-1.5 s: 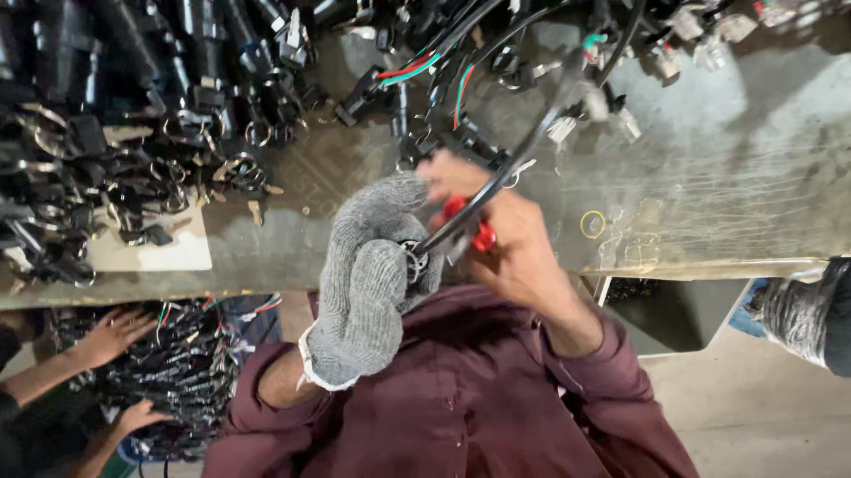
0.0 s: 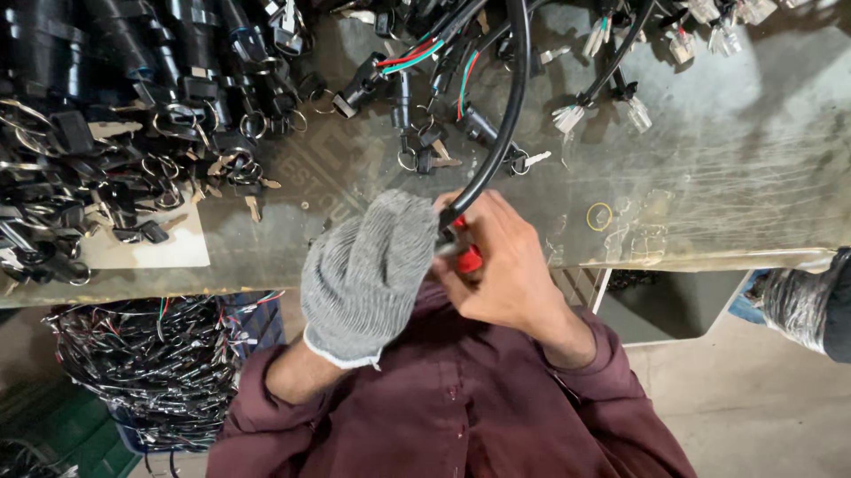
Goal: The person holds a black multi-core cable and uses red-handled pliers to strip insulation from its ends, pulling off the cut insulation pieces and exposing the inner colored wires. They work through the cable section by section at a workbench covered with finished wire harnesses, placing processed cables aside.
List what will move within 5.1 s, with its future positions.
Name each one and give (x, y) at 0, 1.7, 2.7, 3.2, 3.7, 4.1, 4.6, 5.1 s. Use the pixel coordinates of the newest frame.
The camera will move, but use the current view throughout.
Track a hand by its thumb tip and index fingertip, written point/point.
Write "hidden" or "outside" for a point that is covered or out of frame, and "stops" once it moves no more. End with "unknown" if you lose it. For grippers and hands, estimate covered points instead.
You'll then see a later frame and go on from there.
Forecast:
red and yellow pliers: (464, 250) (447, 217) stops
black ignition switch with cable: hidden hidden (386, 270) (598, 349) (434, 110) (288, 210) (308, 194) (340, 204)
left hand: (416, 254)/(415, 204) (367, 187)/(266, 99) (247, 333)/(308, 303) (538, 366)/(546, 364) (413, 233)/(429, 169) (425, 252)/(375, 180) (434, 247)/(408, 193) (454, 278)/(462, 222)

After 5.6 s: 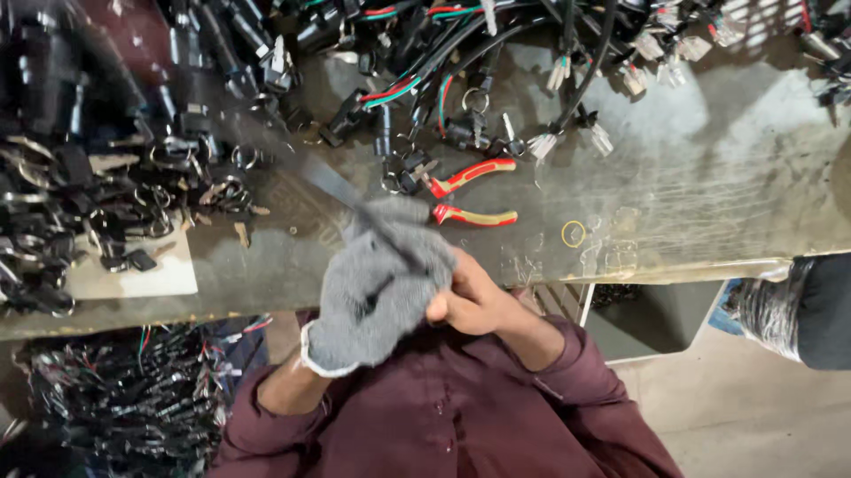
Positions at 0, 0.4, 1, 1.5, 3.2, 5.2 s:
red and yellow pliers: (449, 202) (443, 199) (453, 237) (458, 241) (458, 206) (458, 206)
black ignition switch with cable: (339, 190) (345, 136) (470, 179) (457, 175) hidden hidden
black ignition switch with cable: (406, 85) (406, 85) (406, 85) (406, 85) (406, 85) (523, 215)
left hand: (429, 289)/(435, 266) (379, 234)/(391, 214) (409, 280)/(408, 228) (434, 293)/(396, 209) (237, 154)/(111, 69) (409, 275)/(448, 241)
right hand: (428, 304)/(411, 244) (442, 239)/(462, 179) (436, 241)/(446, 219) (435, 237)/(441, 209) (426, 104)/(418, 68) (664, 174)/(657, 135)

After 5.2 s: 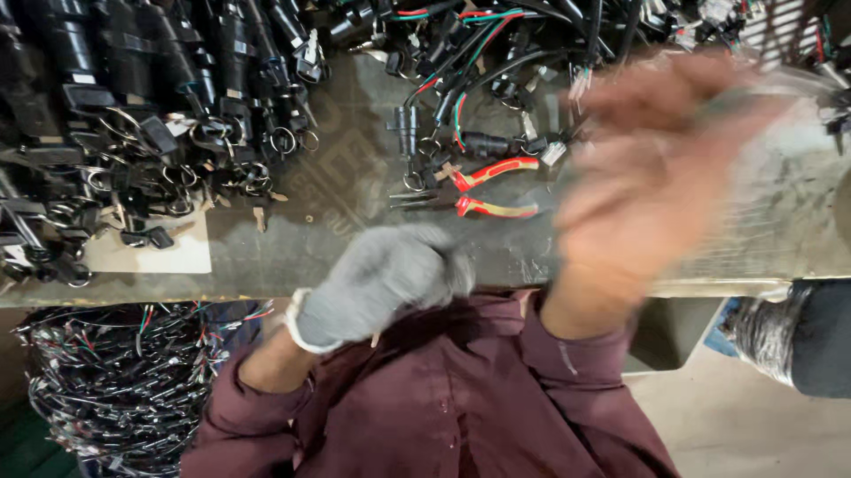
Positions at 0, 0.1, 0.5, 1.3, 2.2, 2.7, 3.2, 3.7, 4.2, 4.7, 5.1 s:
black ignition switch with cable: (539, 219) (440, 165) (322, 248) (478, 100) (539, 76) (585, 79) (581, 101) (577, 124) (573, 148) (278, 258) (313, 257)
pile of black ignition switches with keys: (133, 93) (133, 93) (133, 93) (133, 93) (37, 29) outside outside outside outside stops
left hand: (426, 269)/(464, 239) (405, 252)/(452, 229) (417, 259)/(382, 215) (457, 233)/(477, 160) (306, 35)/(256, 2) (166, 72)/(111, 52) outside outside (185, 211)/(191, 150) (401, 327)/(412, 255) (396, 333)/(406, 295)
right hand: (679, 188)/(675, 149) (484, 200)/(494, 143) (447, 241)/(440, 198) (500, 197)/(477, 182) (567, 136)/(590, 130) (600, 135)/(622, 136) unknown

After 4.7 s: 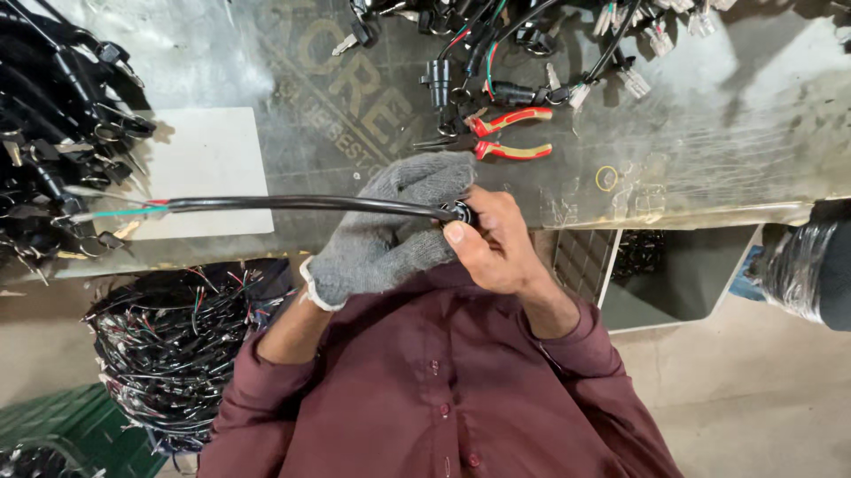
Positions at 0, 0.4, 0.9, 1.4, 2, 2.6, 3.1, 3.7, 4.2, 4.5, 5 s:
red and yellow pliers: (485, 138) (485, 138) (485, 138) (486, 128) (478, 197) (475, 210) (477, 205) (473, 194) (465, 152) (479, 136) (479, 136)
black ignition switch with cable: (332, 203) (360, 202) (423, 97) (404, 104) (485, 117) (481, 140) (487, 130) (504, 121) (375, 121) hidden hidden
left hand: (447, 248)/(452, 184) (443, 255)/(450, 220) (451, 186)/(459, 160) (413, 182)/(422, 168) (431, 232)/(419, 190) (457, 240)/(425, 174) (434, 227)/(422, 172) (444, 232)/(439, 156) (373, 167)/(337, 105) (308, 108)/(242, 35) (450, 73)/(441, 42)
right hand: (454, 228)/(449, 223) (449, 233)/(413, 207) (464, 193)/(460, 157) (477, 153)/(510, 110) (453, 199)/(470, 171) (457, 212)/(459, 183) (455, 205)/(475, 181) (427, 191)/(453, 169) (445, 170)/(462, 130) (490, 43)/outside (475, 44)/(462, 29)

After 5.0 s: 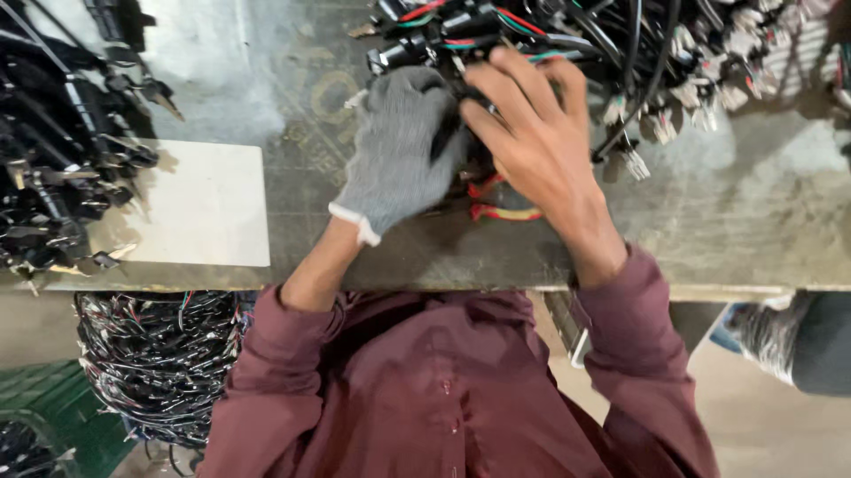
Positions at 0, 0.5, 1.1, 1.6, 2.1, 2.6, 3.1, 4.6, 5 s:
black ignition switch with cable: hidden (386, 196) (376, 335) (383, 210) (560, 284) (308, 221) (289, 204) (351, 218) (355, 113)
left hand: (458, 142)/(452, 112) (297, 267)/(343, 244) (433, 250)/(454, 230) (409, 249)/(432, 216) (486, 313)/(498, 292) (404, 214)/(384, 180) (432, 246)/(418, 213) (433, 276)/(434, 255) (387, 199)/(399, 173)
right hand: (485, 122)/(473, 108) (537, 98)/(564, 52) (388, 348)/(378, 339) (456, 260)/(474, 231) (819, 284)/(726, 304) (432, 222)/(444, 183) (442, 240)/(436, 203) (445, 275)/(407, 230) (450, 269)/(468, 205)

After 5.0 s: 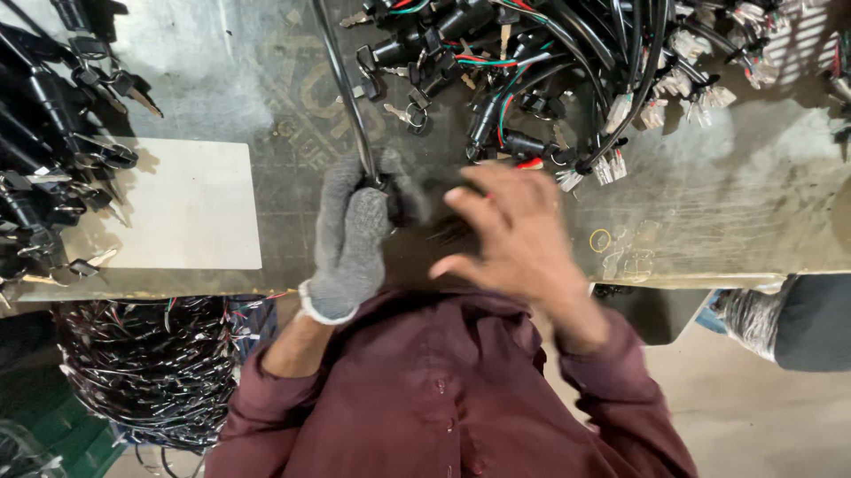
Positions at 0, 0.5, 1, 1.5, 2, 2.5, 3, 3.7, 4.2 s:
red and yellow pliers: (512, 183) (521, 209) (448, 218) (456, 219) (452, 234) (467, 239) (441, 198) stops
black ignition switch with cable: (348, 106) (446, 143) (456, 157) (446, 152) (449, 153) (495, 182) (272, 212) hidden hidden
black ignition switch with cable: hidden hidden hidden hidden hidden hidden hidden (535, 19) (489, 185)
left hand: (384, 195)/(394, 168) (397, 238)/(409, 210) (387, 267)/(381, 189) (429, 255)/(392, 188) (394, 250)/(397, 196) (437, 300)/(439, 216) (319, 206)/(284, 175) (393, 177)/(369, 116) (450, 280)/(468, 270)
right hand: (447, 264)/(465, 199) (475, 222)/(474, 190) (426, 203)/(446, 188) (443, 224)/(451, 199) (427, 242)/(451, 218) (405, 237)/(441, 214) (415, 225)/(442, 175) (563, 46)/(568, 28) (525, 204)/(512, 189)

